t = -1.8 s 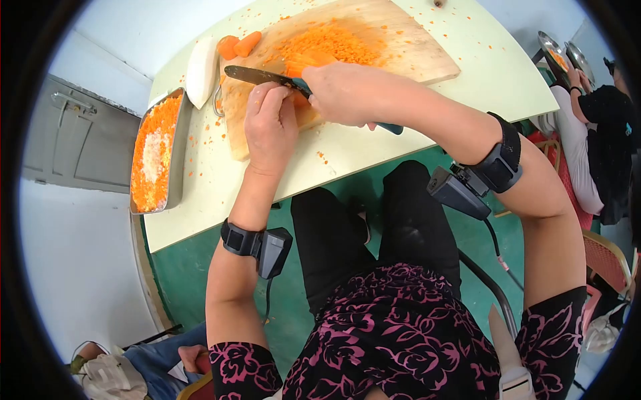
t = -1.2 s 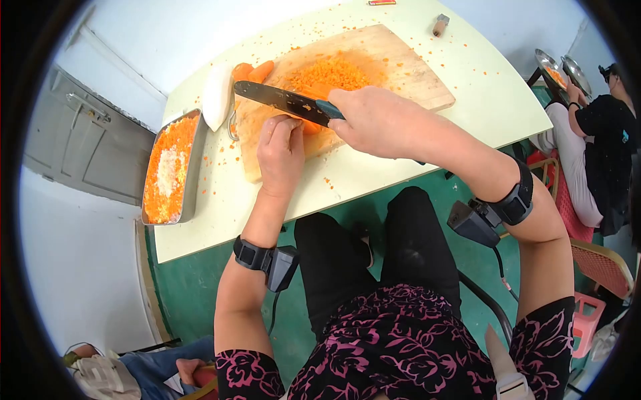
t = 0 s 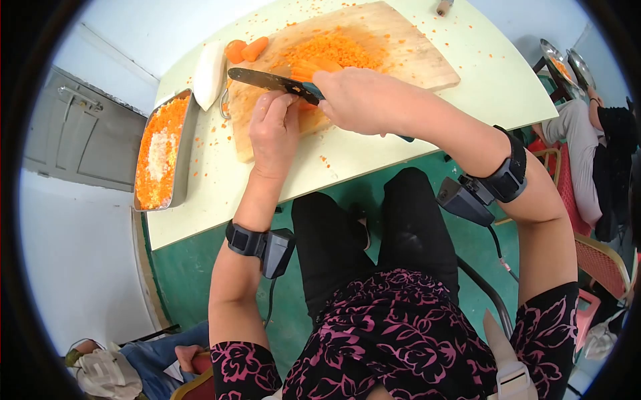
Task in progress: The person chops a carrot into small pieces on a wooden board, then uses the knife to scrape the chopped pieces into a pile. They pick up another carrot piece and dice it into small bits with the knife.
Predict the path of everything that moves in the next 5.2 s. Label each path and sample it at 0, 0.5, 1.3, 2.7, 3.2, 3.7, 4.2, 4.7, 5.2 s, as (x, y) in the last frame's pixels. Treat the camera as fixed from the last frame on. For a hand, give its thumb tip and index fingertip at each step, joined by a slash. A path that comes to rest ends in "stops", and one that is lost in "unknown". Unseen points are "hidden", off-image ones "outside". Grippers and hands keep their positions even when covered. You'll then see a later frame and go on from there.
black kitchen knife with teal handle: (290, 86) (289, 85) (386, 43) (387, 48) (387, 48) (388, 47) (394, 50) (390, 51) (345, 62)
stack of carrot slices: (306, 104) (305, 101) (327, 71) (327, 71) (327, 71) (329, 74) (344, 71) (300, 104) (296, 103)
stack of carrot slices: hidden hidden (310, 87) (243, 62) (254, 65) (247, 72) stops
left hand: (290, 103)/(292, 97) (290, 101)/(291, 97) (306, 100)/(312, 57) (245, 72)/(238, 54) (258, 75)/(251, 60) (319, 72)/(297, 65) (335, 82)/(336, 68) (288, 118)/(297, 95) (304, 114)/(281, 92)
right hand: (325, 101)/(337, 98) (324, 101)/(335, 101) (400, 68)/(403, 74) (397, 73)/(401, 78) (396, 72)/(401, 79) (397, 73)/(401, 78) (398, 72)/(401, 78) (396, 73)/(400, 79) (375, 84)/(381, 89)

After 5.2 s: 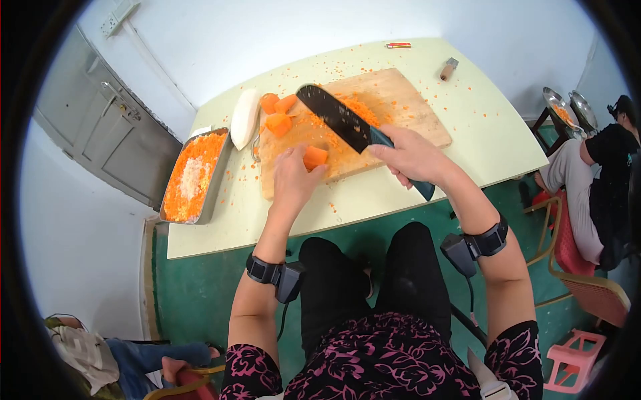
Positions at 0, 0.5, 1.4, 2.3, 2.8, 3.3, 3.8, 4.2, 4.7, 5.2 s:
black kitchen knife with teal handle: (353, 129) (339, 146) (341, 145) (356, 140) (355, 138) (348, 141) (345, 143) (329, 136) (340, 140) (334, 139)
stack of carrot slices: (314, 157) (316, 158) (319, 157) (330, 148) (334, 149) stops
left hand: (320, 167)/(304, 146) (320, 170)/(308, 154) (319, 168)/(310, 152) (332, 158)/(324, 141) (333, 160)/(331, 148) stops
right hand: (373, 148)/(379, 151) (359, 163)/(374, 165) (363, 161)/(378, 164) (376, 155)/(390, 160) (378, 156)/(390, 160) (373, 163)/(382, 160) (381, 163)/(384, 165) (355, 154)/(367, 154) (376, 160)/(378, 160) (360, 158)/(369, 153)

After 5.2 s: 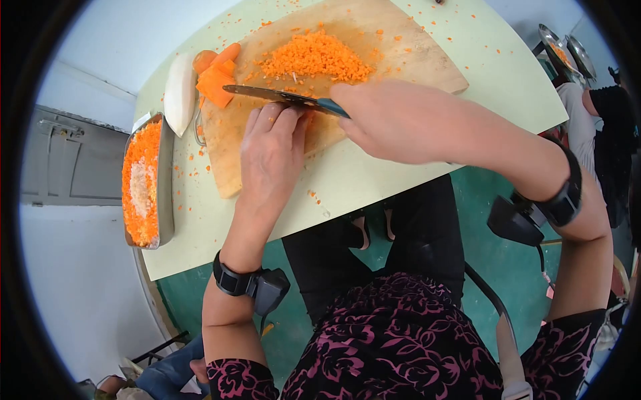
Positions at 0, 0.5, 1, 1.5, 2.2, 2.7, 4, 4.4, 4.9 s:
black kitchen knife with teal handle: (298, 100) (292, 97) (299, 103) (288, 94) (298, 102) (278, 94) (298, 105) (282, 103) (296, 105)
right hand: (345, 124)/(356, 113) (349, 119)/(362, 118) (355, 124)/(364, 122) (343, 111)/(354, 105) (348, 122)/(361, 113) (336, 110)/(345, 109) (356, 132)/(369, 126) (333, 121)/(347, 118) (356, 127)/(366, 122)

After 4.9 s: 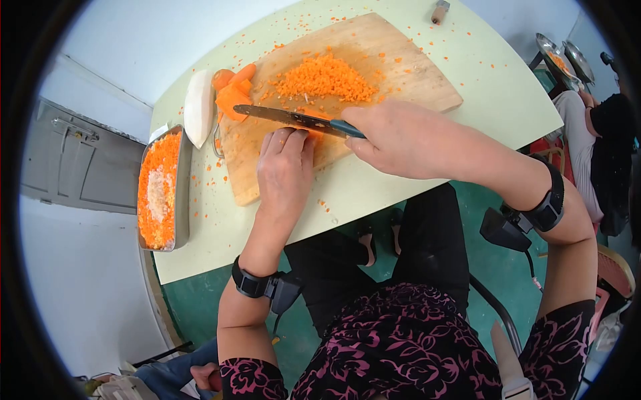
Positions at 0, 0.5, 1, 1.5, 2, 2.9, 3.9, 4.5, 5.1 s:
black kitchen knife with teal handle: (309, 122) (307, 125) (294, 122) (300, 123) (301, 127) (303, 113) (297, 120) (299, 120) (302, 117)
right hand: (360, 141)/(369, 137) (354, 144)/(365, 134) (342, 136)/(354, 136) (346, 145)/(359, 135) (345, 150)/(355, 138) (343, 130)/(361, 133) (345, 140)/(356, 133) (343, 140)/(353, 132) (344, 129)/(355, 133)

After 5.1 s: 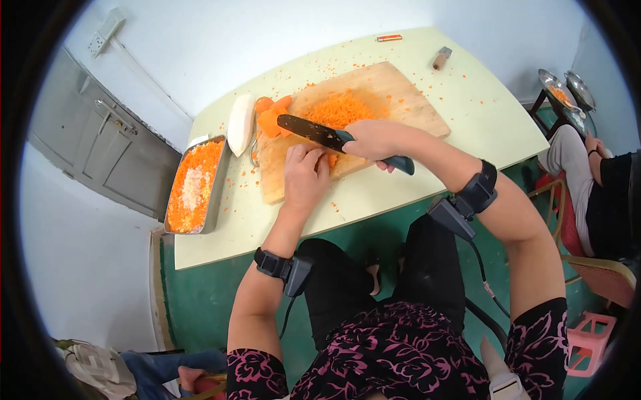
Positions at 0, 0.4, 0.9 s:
right hand: (354, 147)/(362, 151) (351, 138)/(359, 138) (359, 162)/(362, 154)

